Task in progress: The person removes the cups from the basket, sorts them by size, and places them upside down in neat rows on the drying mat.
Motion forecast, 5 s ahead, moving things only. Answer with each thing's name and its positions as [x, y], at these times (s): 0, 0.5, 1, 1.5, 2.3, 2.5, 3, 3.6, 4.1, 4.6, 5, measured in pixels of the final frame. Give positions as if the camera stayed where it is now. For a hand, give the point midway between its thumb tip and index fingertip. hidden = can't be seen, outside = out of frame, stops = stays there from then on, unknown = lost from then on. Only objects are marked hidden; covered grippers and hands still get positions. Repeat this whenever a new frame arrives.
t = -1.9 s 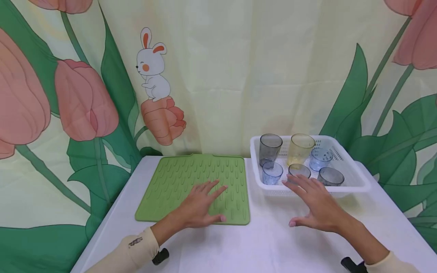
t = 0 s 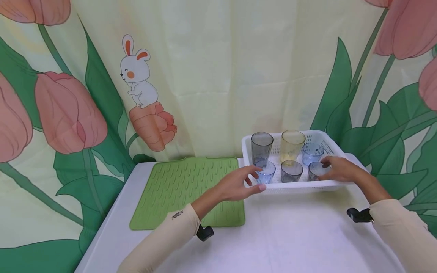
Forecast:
small gray transparent cup: [318, 172] [316, 166] [303, 170] [288, 180] [273, 185] [274, 188] [272, 194] [261, 196] [258, 198] [251, 196] [241, 198]
left hand: [267, 180] [280, 173] [287, 173] [287, 184] [274, 186] [275, 188] [271, 193] [265, 195] [256, 198] [247, 196] [238, 198]
right hand: [321, 171] [320, 163] [307, 169] [292, 181] [278, 196] [272, 198] [271, 204] [269, 202] [267, 200] [262, 196] [254, 197]

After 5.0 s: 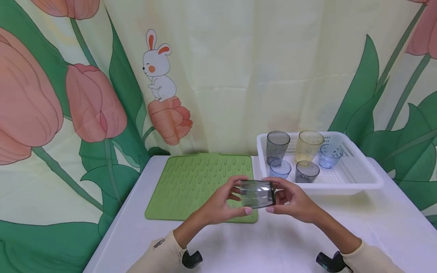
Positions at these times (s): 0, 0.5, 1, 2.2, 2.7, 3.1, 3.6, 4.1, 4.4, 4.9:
small gray transparent cup: [257, 194] [245, 181] [234, 171] [197, 161] [189, 156] [182, 159] [177, 157] [174, 155] stops
left hand: [253, 194] [212, 194] [171, 204] [160, 211] stops
right hand: [269, 195] [256, 181] [241, 170] [199, 157] [189, 154] [182, 157] [180, 152] stops

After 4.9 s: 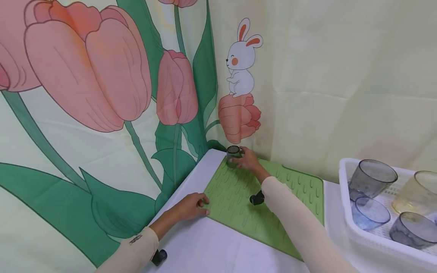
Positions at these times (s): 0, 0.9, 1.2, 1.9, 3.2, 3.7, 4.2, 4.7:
left hand: [211, 210] [212, 211] [212, 211] [215, 212] [238, 211] [265, 217] [295, 222] [331, 228]
right hand: [238, 153] [251, 156] [260, 164] [290, 185] [370, 216] [409, 212] [421, 220] [416, 228]

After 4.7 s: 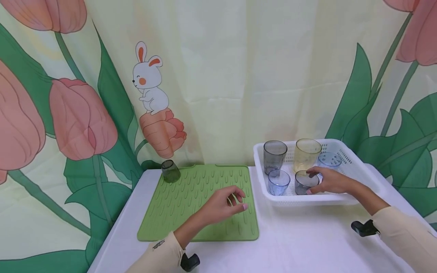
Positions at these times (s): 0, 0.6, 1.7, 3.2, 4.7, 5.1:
small gray transparent cup: [306, 183] [306, 176] [289, 187] [270, 192] [262, 202] [259, 204]
left hand: [249, 205] [266, 193] [286, 188] [268, 185] [253, 203] [249, 203]
right hand: [308, 183] [309, 175] [291, 188] [272, 201] [274, 206] [270, 206]

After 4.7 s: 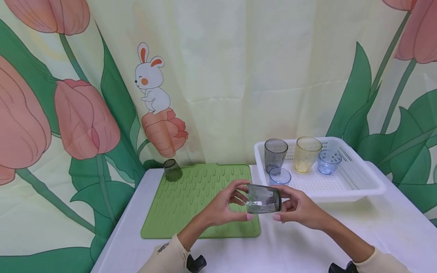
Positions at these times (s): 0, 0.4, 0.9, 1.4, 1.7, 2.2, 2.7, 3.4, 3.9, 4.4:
small gray transparent cup: [264, 199] [260, 200] [249, 200] [235, 188] [223, 181] [205, 169] [196, 166] [193, 165] stops
left hand: [254, 199] [250, 200] [240, 201] [213, 212] [194, 218] [169, 224] [161, 228] stops
right hand: [275, 203] [271, 202] [261, 200] [247, 188] [232, 179] [211, 166] [202, 162] [196, 161] stops

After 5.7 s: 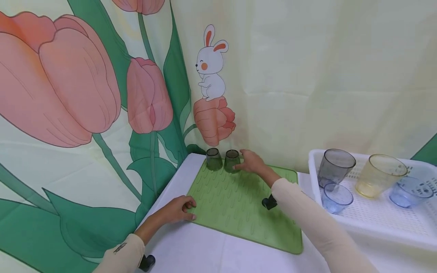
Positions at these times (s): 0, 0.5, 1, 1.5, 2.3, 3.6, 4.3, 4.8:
small blue transparent cup: [337, 198] [337, 198] [337, 198] [337, 198] [337, 198] [336, 198] [343, 186] [331, 195]
left hand: [198, 214] [198, 215] [198, 216] [199, 217] [225, 214] [297, 195] [309, 181] [320, 191]
right hand: [239, 159] [246, 174] [277, 191] [312, 200] [346, 192] [340, 197] [348, 186] [334, 196]

